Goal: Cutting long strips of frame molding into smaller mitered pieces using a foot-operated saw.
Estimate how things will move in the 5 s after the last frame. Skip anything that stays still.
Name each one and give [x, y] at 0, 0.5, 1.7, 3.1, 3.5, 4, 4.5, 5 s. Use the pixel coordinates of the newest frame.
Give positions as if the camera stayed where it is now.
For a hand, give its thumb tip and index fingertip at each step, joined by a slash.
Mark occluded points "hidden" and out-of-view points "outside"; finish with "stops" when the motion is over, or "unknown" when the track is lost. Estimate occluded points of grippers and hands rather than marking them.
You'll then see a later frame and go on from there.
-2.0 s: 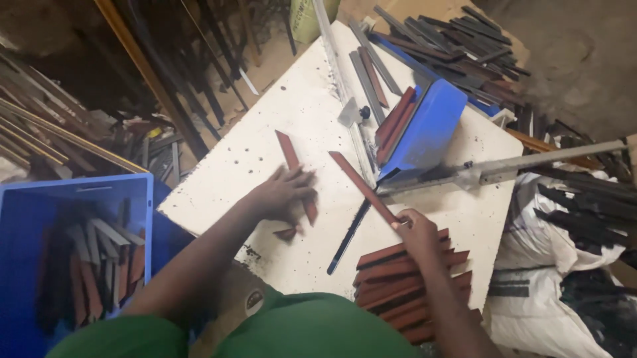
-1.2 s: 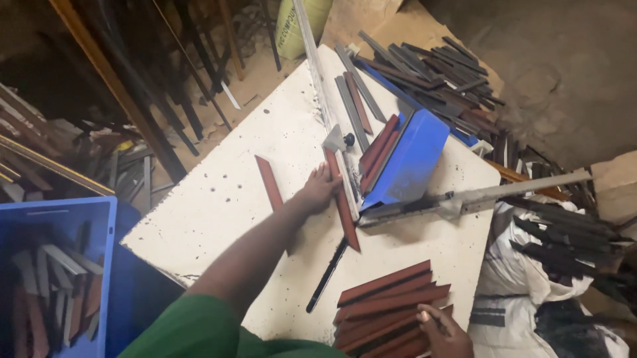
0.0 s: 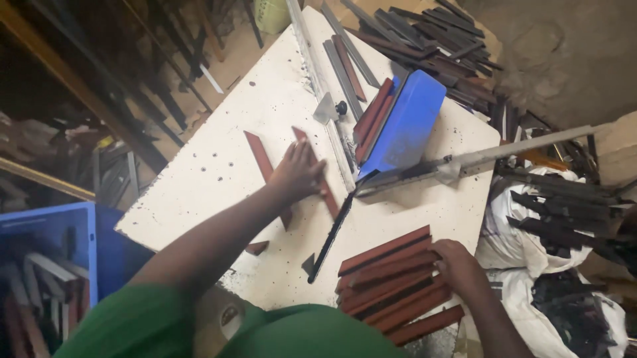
red-brown molding strip: [317, 174] [245, 195] stops
red-brown molding strip: [384, 250] [323, 190] [342, 155] [258, 195] stops
red-brown molding strip: hidden [384, 259] [384, 259] [335, 184] [340, 176] [340, 165] [275, 223] [268, 209]
red-brown molding strip: hidden hidden hidden [383, 269] [383, 269] [386, 252] [384, 256] [333, 196]
left hand: [325, 200]/[324, 160] [325, 211]/[318, 182] [342, 170]/[337, 130] [326, 189]/[334, 166] [337, 188]/[335, 151] [340, 174]/[336, 142] [287, 237]/[292, 214] [332, 211]/[325, 186]
right hand: [440, 265]/[430, 245] [358, 231]/[366, 211] [429, 240]/[433, 227] [430, 290]/[433, 279] [441, 287]/[444, 275] [423, 258]/[423, 244] [428, 253]/[419, 242] [394, 253]/[395, 242]

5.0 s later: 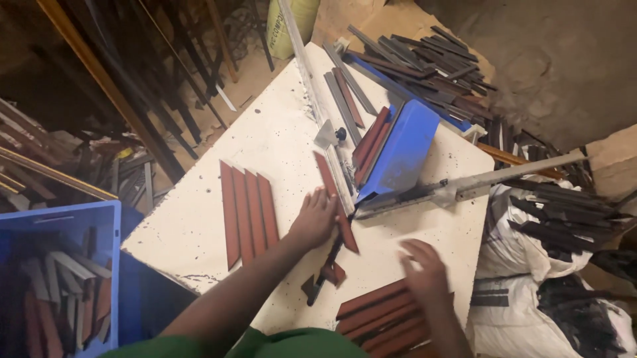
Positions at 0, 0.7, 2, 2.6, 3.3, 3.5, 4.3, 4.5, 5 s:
red-brown molding strip: [336, 203] [348, 179] [281, 201] stops
red-brown molding strip: [380, 297] [380, 297] [333, 213] [341, 176] [341, 175] [321, 198] [282, 206] stops
red-brown molding strip: [384, 310] [384, 310] [384, 310] [384, 310] [383, 291] [388, 297] [331, 197] [337, 189] [341, 181]
left hand: [336, 217]/[329, 192] [343, 194]/[341, 156] [327, 219]/[321, 199] [333, 194]/[334, 158] [336, 196]/[336, 155] [327, 211]/[327, 183] [329, 207]/[332, 185] [321, 195]/[334, 174] [338, 190]/[336, 155]
right hand: [397, 258]/[398, 247] [459, 294]/[464, 284] [367, 260]/[369, 251] [440, 295]/[446, 282] [425, 280]/[421, 260] [429, 290]/[420, 273] [427, 281]/[431, 272] [458, 303]/[462, 295] [454, 303]/[458, 294]

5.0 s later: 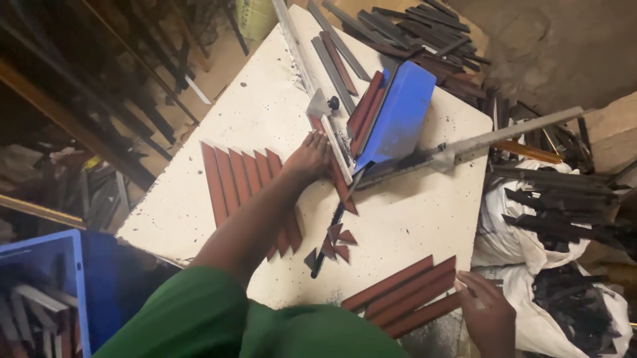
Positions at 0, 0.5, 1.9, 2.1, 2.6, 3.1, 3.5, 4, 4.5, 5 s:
red-brown molding strip: [334, 167] [331, 166] [278, 201] stops
red-brown molding strip: [387, 283] [386, 292] [328, 192] [326, 183] [332, 176] [327, 171] [285, 197] [267, 206] stops
red-brown molding strip: [410, 287] [410, 287] [410, 287] [410, 287] [410, 287] [410, 287] [402, 317] [309, 237] [323, 194] [331, 177]
left hand: [332, 175]/[327, 139] [320, 177]/[322, 148] [325, 194]/[323, 172] [316, 177]/[322, 161] [329, 185]/[324, 146] [326, 188]/[323, 152] [311, 202]/[300, 174] [319, 236]/[314, 215] [313, 192]/[323, 166] [332, 185]/[328, 148]
right hand: [456, 282]/[460, 273] [427, 280]/[416, 265] [405, 272]/[405, 262] [431, 295]/[434, 284] [454, 293]/[457, 282] [444, 300]/[441, 284] [441, 303]/[429, 290] [366, 249]/[363, 235] [430, 302]/[432, 291] [451, 302]/[453, 290]

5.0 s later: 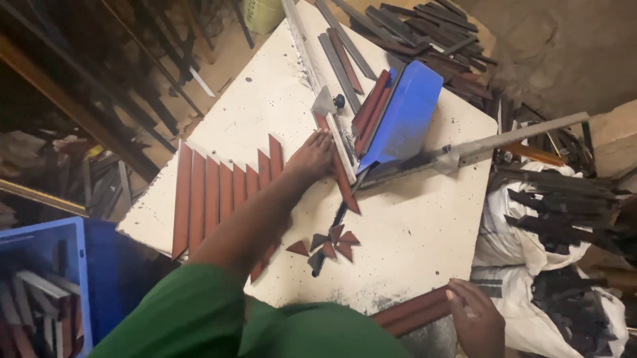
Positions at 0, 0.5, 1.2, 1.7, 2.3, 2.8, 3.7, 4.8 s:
red-brown molding strip: [337, 165] [332, 169] [282, 217] stops
red-brown molding strip: [410, 305] [405, 306] [329, 204] [333, 173] [333, 161] [299, 183] [288, 181] [288, 181]
red-brown molding strip: [418, 319] [418, 319] [418, 319] [418, 319] [418, 319] [428, 305] [330, 177] [322, 167]
left hand: [335, 176]/[332, 138] [333, 185]/[328, 148] [331, 219]/[323, 195] [320, 169]/[327, 150] [333, 176]/[328, 139] [313, 208]/[309, 175] [315, 170]/[324, 150] [323, 181]/[323, 142]
right hand: [451, 294]/[453, 282] [441, 298]/[433, 281] [366, 253]/[377, 234] [445, 309]/[456, 297] [458, 322]/[461, 304] [446, 310]/[444, 290] [420, 298]/[433, 282] [456, 306]/[468, 293]

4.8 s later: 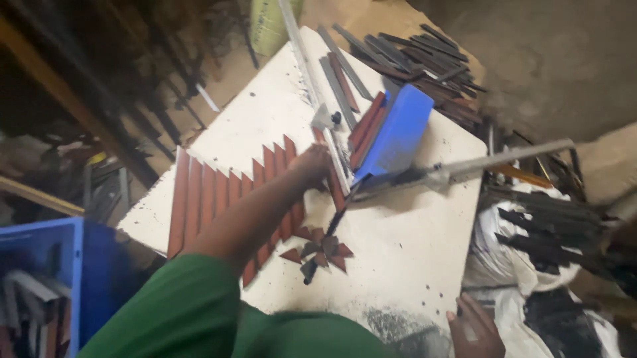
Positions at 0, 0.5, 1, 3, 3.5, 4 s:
red-brown molding strip: [283, 178] [245, 195] hidden hidden hidden hidden
red-brown molding strip: [295, 180] [256, 189] hidden hidden hidden hidden
red-brown molding strip: [329, 170] [242, 202] hidden hidden hidden hidden
left hand: [328, 189]/[329, 152] [289, 210]/[269, 184] outside unknown

